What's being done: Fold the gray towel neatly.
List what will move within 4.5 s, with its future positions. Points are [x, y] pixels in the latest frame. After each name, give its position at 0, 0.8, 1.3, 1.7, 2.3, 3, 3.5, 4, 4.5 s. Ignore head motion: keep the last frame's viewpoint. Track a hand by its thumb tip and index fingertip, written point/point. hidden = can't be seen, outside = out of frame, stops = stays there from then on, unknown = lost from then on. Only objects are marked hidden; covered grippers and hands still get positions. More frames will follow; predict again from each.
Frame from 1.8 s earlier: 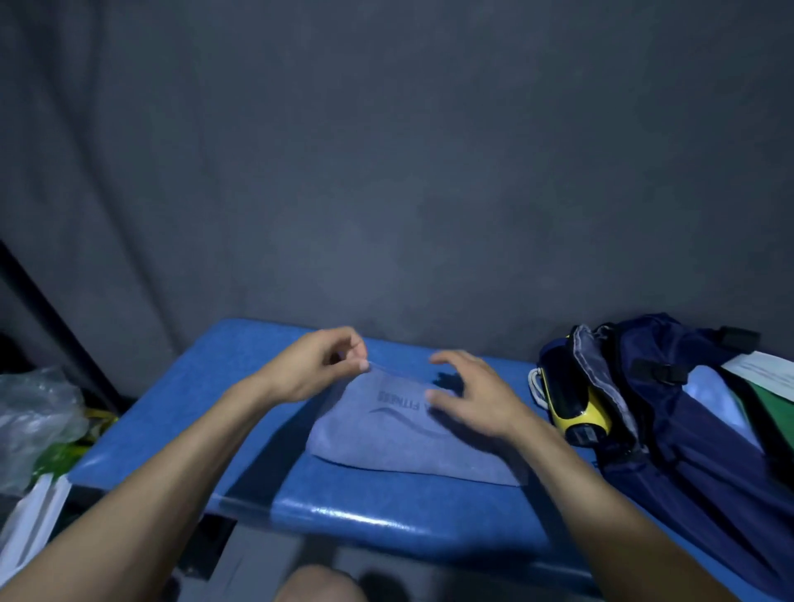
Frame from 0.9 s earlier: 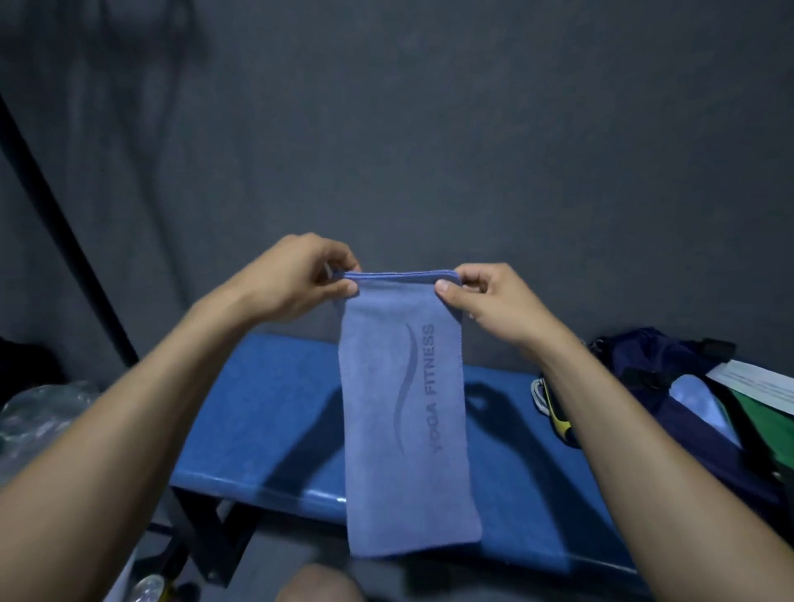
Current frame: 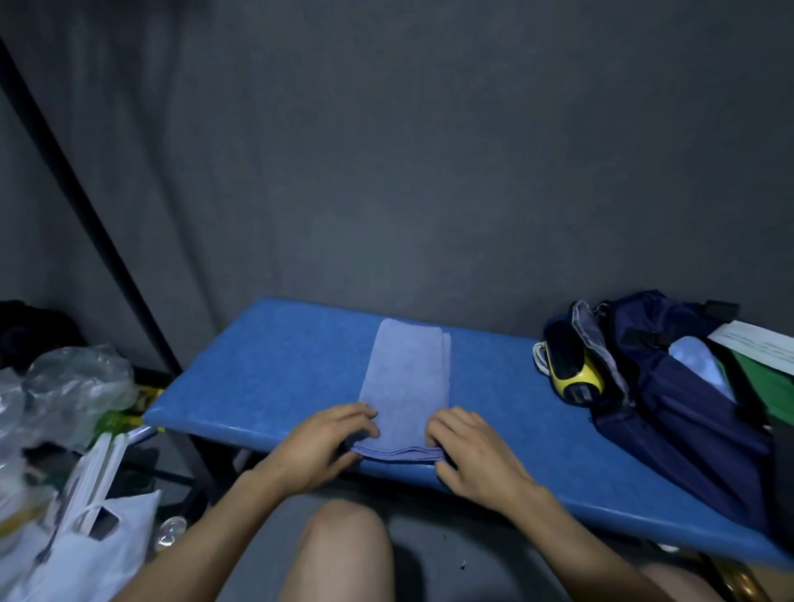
left hand: [360, 453]/[373, 436] [442, 458]/[435, 442] [431, 456]/[429, 451] [400, 429]/[409, 417] [350, 453]/[371, 436] [367, 399]/[369, 392] [373, 435]/[373, 398] [368, 402]/[349, 425] [373, 406]/[378, 393]
right hand: [438, 460]/[437, 449] [427, 343]/[442, 355] [447, 333]/[453, 335] [417, 366]/[424, 353] [413, 477]/[405, 440] [434, 398]/[434, 393] [427, 429]/[426, 409] [444, 411]/[446, 412] [424, 426]/[429, 403]

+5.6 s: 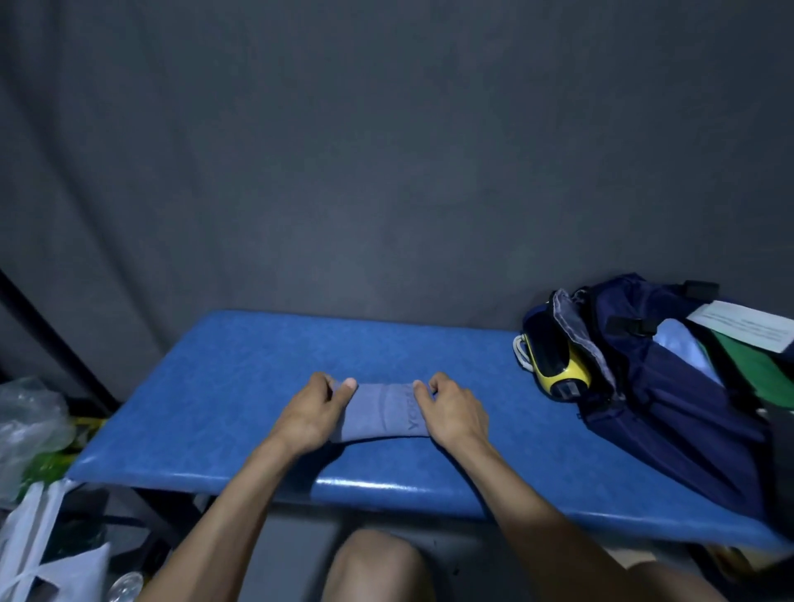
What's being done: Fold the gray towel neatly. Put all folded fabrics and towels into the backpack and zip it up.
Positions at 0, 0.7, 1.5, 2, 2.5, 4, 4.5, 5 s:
gray-lavender yoga towel: [382, 411] [751, 448] outside outside [791, 387] outside stops
yellow and navy water bottle: [553, 355] [553, 355] [553, 355] [553, 355] [553, 355] [569, 360] [537, 284] [649, 286]
navy duffel bag: [695, 391] [695, 391] [635, 418] [653, 425] [657, 422] [780, 410] [775, 392] [754, 392]
left hand: [350, 378]/[335, 397] [752, 358]/[734, 351] [788, 387]/[759, 376] [766, 393]/[761, 325] [762, 394]/[766, 335] [592, 352]/[540, 351] [542, 279]/[510, 270] [570, 292]/[526, 280]
right hand: [419, 380]/[433, 400] [752, 390]/[708, 395] outside outside outside [627, 382]/[612, 338] [616, 332]/[597, 314] [639, 276]/[636, 268]

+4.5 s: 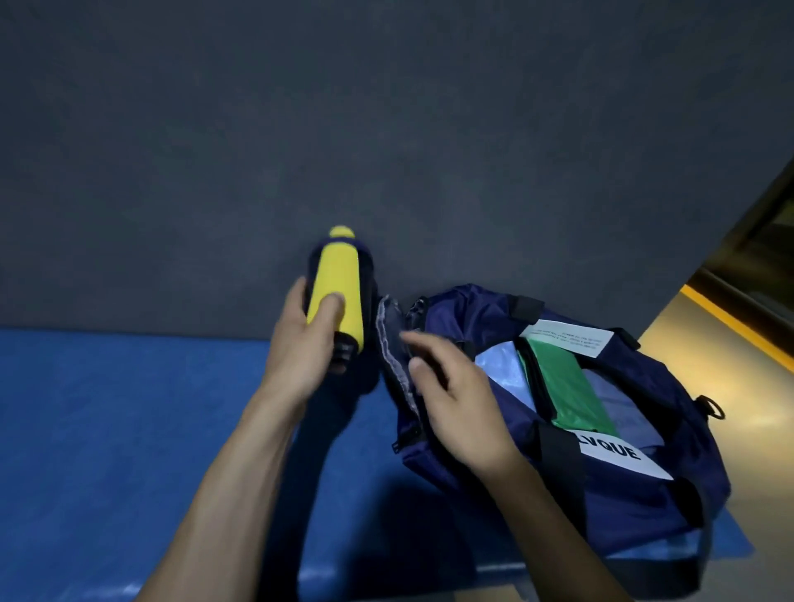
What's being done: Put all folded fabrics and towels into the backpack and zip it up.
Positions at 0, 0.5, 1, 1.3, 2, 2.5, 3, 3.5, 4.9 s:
yellow and navy water bottle: [339, 298] [452, 304] [394, 343] [421, 345] [442, 367] hidden hidden hidden hidden
navy duffel bag: [558, 428] [547, 423] [546, 410] [548, 413] [555, 421] [554, 412] [551, 425] [516, 430] [530, 426]
left hand: [335, 294]/[316, 279] [371, 309]/[336, 292] [342, 330]/[351, 316] [358, 328]/[370, 315] [424, 323]/[416, 306] [467, 340]/[467, 335] [487, 324]/[505, 322] [636, 395]/[631, 400] [649, 369]/[636, 383]
right hand: [417, 358]/[401, 336] [438, 293]/[445, 282] [378, 362]/[408, 306] [404, 388]/[402, 322] [472, 348]/[492, 345] [488, 323]/[487, 307] [671, 364]/[666, 356] [664, 412]/[675, 433] [716, 397]/[709, 432]

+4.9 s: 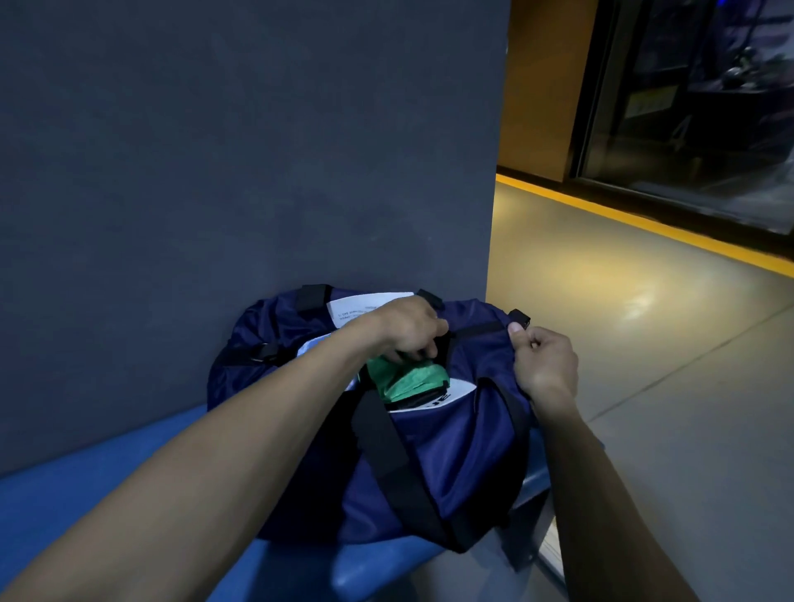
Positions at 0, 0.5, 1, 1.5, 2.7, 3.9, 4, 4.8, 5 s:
navy duffel bag: [385, 416] [377, 419] [376, 415] [378, 415] [368, 412] [373, 425] [373, 424] [361, 419] [360, 417]
left hand: [442, 320]/[440, 338] [427, 338]/[423, 360] [436, 330]/[431, 350] [436, 353]/[425, 364] [290, 274]/[273, 273] [426, 340]/[434, 347] [427, 330]/[433, 338] [241, 343]/[251, 332] [173, 351]/[176, 349]
right hand: [517, 320]/[520, 356] [434, 370]/[456, 372] [468, 343]/[484, 379] [447, 345]/[438, 328] [367, 370]/[362, 342] [460, 347]/[441, 332] [454, 348]/[444, 334] [322, 344]/[319, 342] [315, 348]/[311, 346]

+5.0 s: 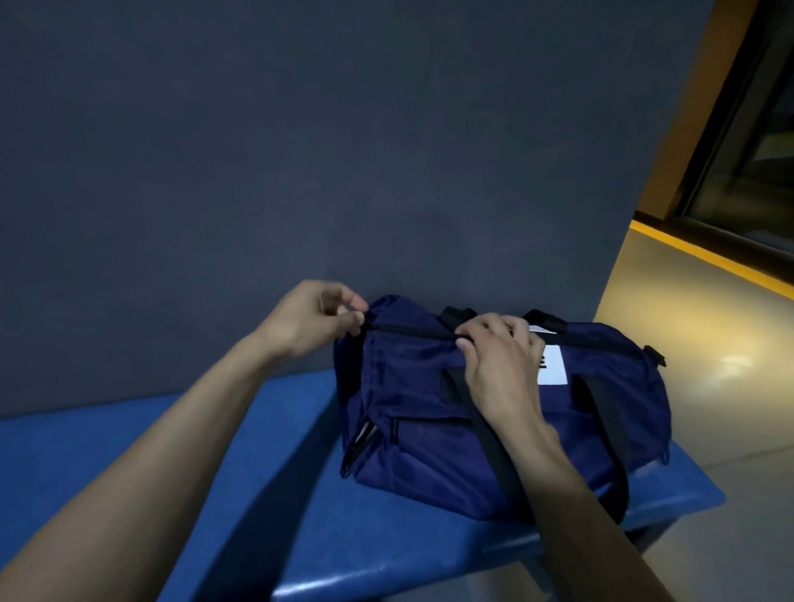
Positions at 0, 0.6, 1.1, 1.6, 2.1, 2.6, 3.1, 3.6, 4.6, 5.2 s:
navy duffel bag: [502, 407] [497, 412] [480, 420] [468, 405] [444, 409] [456, 395] [449, 400] [455, 396] [454, 417] [433, 426]
left hand: [356, 318]/[360, 317] [354, 469]/[332, 478] [347, 477]/[330, 467] [354, 459]/[332, 459] [366, 369]/[356, 356] [365, 349]/[356, 356] [329, 333]/[318, 345] [314, 350]/[303, 361] [369, 403]/[363, 394] [305, 370]/[302, 368]
right hand: [462, 340]/[457, 337] [355, 447]/[343, 442] [339, 442]/[345, 452] [375, 414]/[370, 412] [345, 346]/[353, 339] [351, 364]/[380, 368] [337, 377]/[361, 386] [318, 326]/[333, 334] [375, 425]/[394, 427] [479, 427]/[497, 446]

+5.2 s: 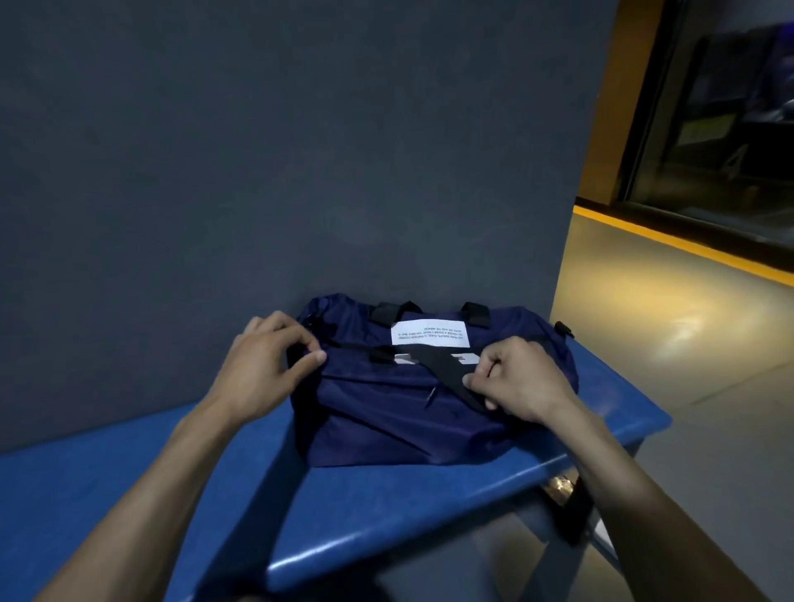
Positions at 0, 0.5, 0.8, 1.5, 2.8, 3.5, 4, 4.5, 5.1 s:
navy duffel bag: [432, 382] [437, 384] [429, 380] [416, 381] [433, 375] [429, 384] [425, 384] [427, 396] [352, 405]
left hand: [320, 349]/[315, 351] [519, 324]/[504, 330] [556, 313]/[513, 320] [516, 310]/[512, 313] [576, 379]/[534, 371] [563, 389]/[531, 384] [539, 370]/[527, 374] [339, 310]/[325, 328] [197, 334]/[180, 380]
right hand: [469, 379]/[485, 391] [561, 354]/[551, 366] [529, 357]/[524, 344] [537, 328]/[517, 326] [567, 414]/[566, 405] [560, 330]/[556, 334] [529, 322]/[526, 323] [521, 309]/[530, 328] [434, 312]/[464, 319]

